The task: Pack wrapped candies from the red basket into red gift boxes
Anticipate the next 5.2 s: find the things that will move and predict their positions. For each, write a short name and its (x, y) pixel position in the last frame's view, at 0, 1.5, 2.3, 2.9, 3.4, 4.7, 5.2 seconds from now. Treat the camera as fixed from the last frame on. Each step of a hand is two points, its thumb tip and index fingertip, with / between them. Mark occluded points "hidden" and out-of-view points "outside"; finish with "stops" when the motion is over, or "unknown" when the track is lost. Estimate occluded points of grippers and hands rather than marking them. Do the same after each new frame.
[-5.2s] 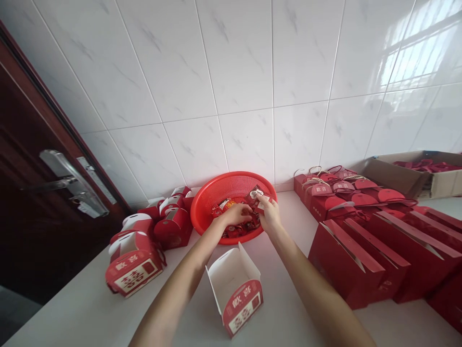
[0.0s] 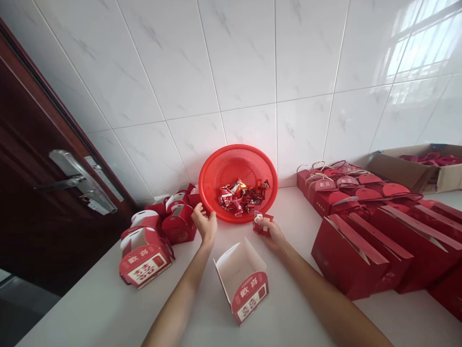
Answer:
red candy packet with round emblem: hidden hidden (238, 205) (246, 213) (251, 216) (253, 223) (253, 223)
left hand: (212, 211)/(204, 202) (236, 206)/(240, 204) (235, 202)/(239, 201) (244, 208)/(242, 208) (251, 219)/(248, 217) (237, 206)/(242, 207) (235, 207)/(240, 208)

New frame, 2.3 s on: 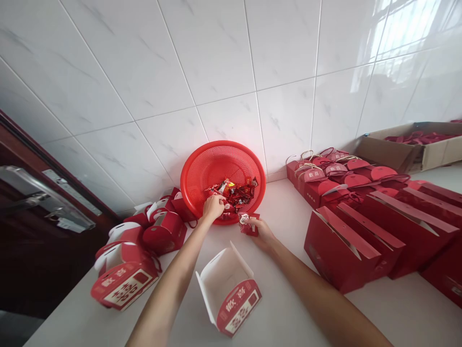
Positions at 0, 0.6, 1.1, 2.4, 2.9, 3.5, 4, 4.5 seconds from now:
red candy packet with round emblem: (227, 206) (233, 214) (239, 218) (241, 225) (242, 225) (241, 225) (242, 225) (243, 228)
small orange-red candy: hidden hidden hidden hidden hidden hidden (225, 196) (216, 216)
left hand: (223, 203)/(227, 201) (230, 210)/(229, 209) (238, 221)/(236, 219) (225, 207)/(231, 207) (224, 208)/(230, 208) (224, 210)/(228, 210) (224, 198)/(227, 201) (217, 216)/(219, 220)

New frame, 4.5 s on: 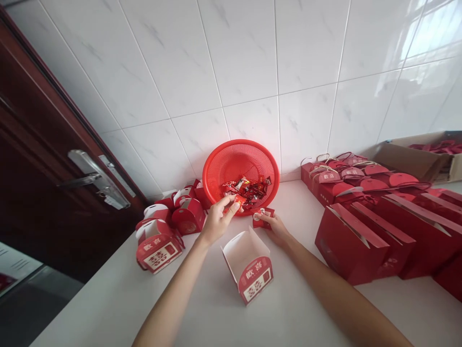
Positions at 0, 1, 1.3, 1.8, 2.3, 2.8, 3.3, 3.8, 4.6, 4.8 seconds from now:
bunch of red candy packets: (263, 218) (281, 232) (280, 234) (282, 240) (282, 242) (282, 248) (283, 245) (251, 236) (240, 259) (240, 259)
red candy packet with round emblem: (258, 218) (277, 235) (275, 237) (260, 244) (248, 260) hidden hidden hidden hidden hidden
small orange-red candy: (239, 200) (246, 243) (244, 259) (244, 259) hidden hidden hidden hidden hidden hidden
left hand: (239, 201)/(239, 206) (244, 240)/(253, 239) (245, 244)/(254, 239) (253, 235)/(257, 239) (244, 232)/(251, 229) (248, 234)/(251, 240) (245, 234)/(249, 234) (249, 239)/(249, 250) (232, 248)/(243, 233) (234, 243)/(245, 226)
right hand: (254, 215)/(257, 214) (276, 228)/(275, 226) (275, 231)/(275, 233) (270, 243)/(273, 249) (277, 233)/(276, 242) (277, 236)/(272, 246) (283, 235)/(281, 241) (272, 246)/(264, 235) (260, 257)/(257, 260) (262, 248)/(261, 248)

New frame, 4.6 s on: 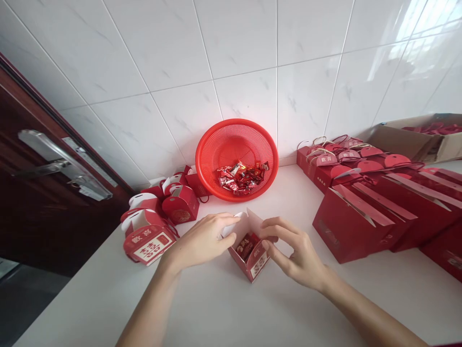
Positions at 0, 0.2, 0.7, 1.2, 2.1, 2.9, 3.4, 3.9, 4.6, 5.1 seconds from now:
red gift box with white interior: (249, 250) (250, 243) (249, 231) (249, 228) (257, 231) (256, 226) (347, 114) (379, 135) (397, 146) (397, 146)
left hand: (233, 233)/(244, 217) (235, 227)/(245, 211) (239, 216)/(243, 199) (244, 217)/(247, 195) (252, 217)/(256, 212) (242, 218)/(247, 203) (249, 219)/(254, 216) (262, 228)/(265, 229) (265, 227)/(266, 232) (267, 230)/(268, 233)
right hand: (266, 241)/(262, 244) (266, 231)/(264, 231) (265, 229)/(270, 234) (263, 232)/(258, 231) (263, 229)/(260, 217) (256, 235)/(255, 214) (345, 125)/(343, 97) unknown

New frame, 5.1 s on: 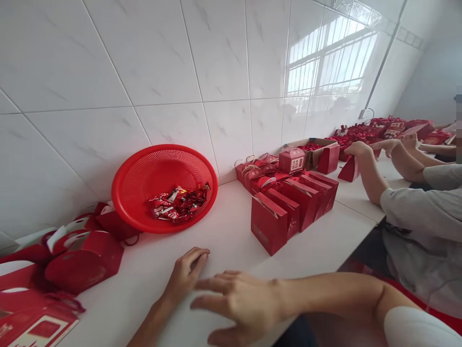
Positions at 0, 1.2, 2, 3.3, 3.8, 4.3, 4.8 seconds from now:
red gift box with cord handles: (32, 318) (32, 318) outside (192, 265) stops
red candy packet with white edges: hidden hidden hidden hidden (167, 205) (158, 209) (189, 221)
left hand: (208, 254)/(212, 257) (128, 254)/(137, 252) outside (167, 217)/(172, 213) (175, 217)/(175, 203) (159, 208)/(153, 198) (185, 225)/(180, 204)
right hand: (210, 346)/(192, 306) (238, 256)/(232, 251) (223, 272)/(216, 275) (221, 247)/(218, 225) (221, 240)/(218, 226) (220, 240)/(217, 227) (225, 233)/(221, 220)

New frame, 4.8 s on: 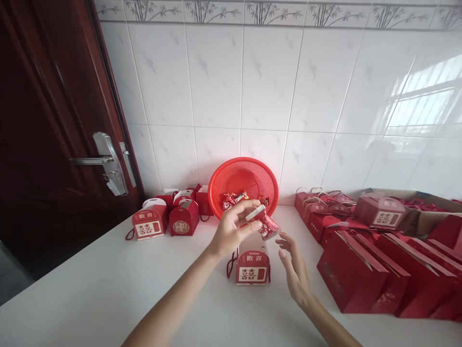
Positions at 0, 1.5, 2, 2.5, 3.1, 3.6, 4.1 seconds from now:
red candy packet with white edges: (264, 222) (279, 240) (277, 248) (276, 252) (281, 249) (295, 236) (287, 240)
left hand: (262, 223)/(261, 205) (278, 242)/(280, 228) (283, 242)/(283, 243) (284, 246)/(284, 249) (287, 252)/(288, 256) (237, 204)/(241, 204) (234, 211)/(236, 210)
right hand: (283, 248)/(279, 235) (285, 248)/(281, 252) (281, 250)/(280, 259) (278, 256)/(271, 255) (280, 260)/(279, 262) (296, 235)/(292, 236) (289, 240)/(290, 245)

